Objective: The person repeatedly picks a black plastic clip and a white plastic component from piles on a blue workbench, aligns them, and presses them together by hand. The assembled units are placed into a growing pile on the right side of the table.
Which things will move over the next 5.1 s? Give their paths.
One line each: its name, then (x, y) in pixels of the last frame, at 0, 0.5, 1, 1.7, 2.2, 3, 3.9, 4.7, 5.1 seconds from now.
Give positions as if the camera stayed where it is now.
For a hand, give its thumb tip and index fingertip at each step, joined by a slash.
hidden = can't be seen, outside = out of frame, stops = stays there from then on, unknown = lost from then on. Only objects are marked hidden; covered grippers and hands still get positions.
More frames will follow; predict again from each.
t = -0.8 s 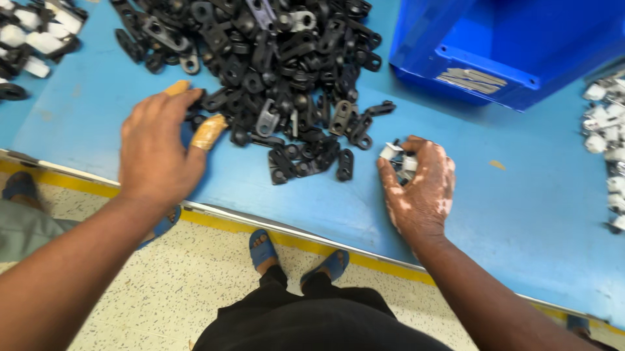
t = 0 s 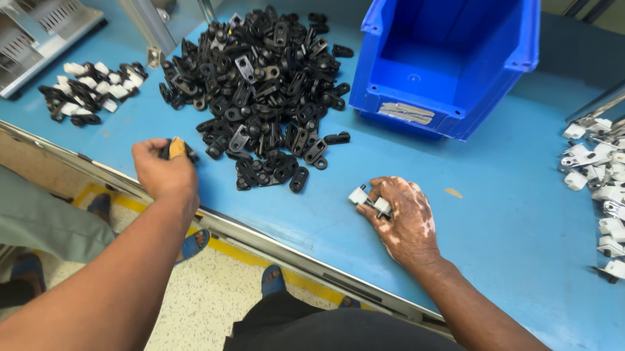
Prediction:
black plastic clip: hidden hidden hidden (205, 164) (291, 171) (300, 135) (362, 85) (359, 98) (337, 92)
white plastic component with metal bracket: (382, 206) (391, 212) (386, 212) (338, 193) (287, 146) (318, 127) (401, 85) (385, 85) (363, 82)
handful of white plastic components: (365, 200) (371, 207) (368, 206) (375, 223) stops
left hand: (180, 153)/(163, 143) (236, 117)/(227, 98) (199, 169)/(193, 149) (201, 176)/(210, 165) (273, 162)/(295, 157) (281, 119)/(301, 133) (356, 106)/(376, 63) (343, 74)/(358, 45) (309, 86)/(322, 48)
right hand: (359, 211)/(374, 201) (366, 219)/(380, 212) (363, 221)/(376, 214) (335, 196)/(336, 178) (281, 161)/(281, 142) (316, 144)/(323, 116) (384, 112)/(402, 83) (362, 114)/(419, 71) (338, 105)/(396, 68)

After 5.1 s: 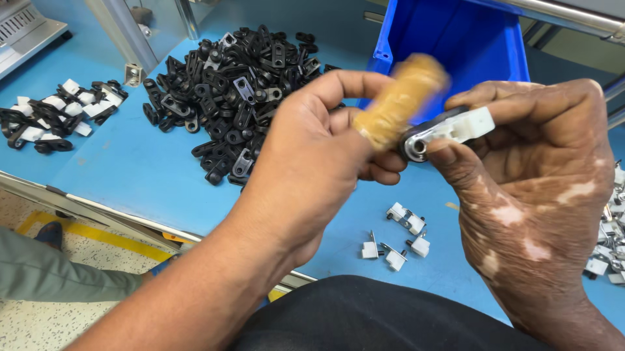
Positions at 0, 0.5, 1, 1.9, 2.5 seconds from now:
black plastic clip: (426, 135) (420, 125) hidden hidden (267, 168)
white plastic component with metal bracket: (463, 128) (479, 133) (460, 149) (327, 147) (276, 176)
left hand: (393, 128)/(399, 89) (389, 113)/(399, 77) (417, 117)/(409, 61) (298, 134)/(318, 91) (254, 162)/(286, 157)
right hand: (437, 148)/(496, 116) (435, 151)/(470, 135) (428, 152)/(465, 120) (288, 170)/(349, 136) (240, 202)/(283, 168)

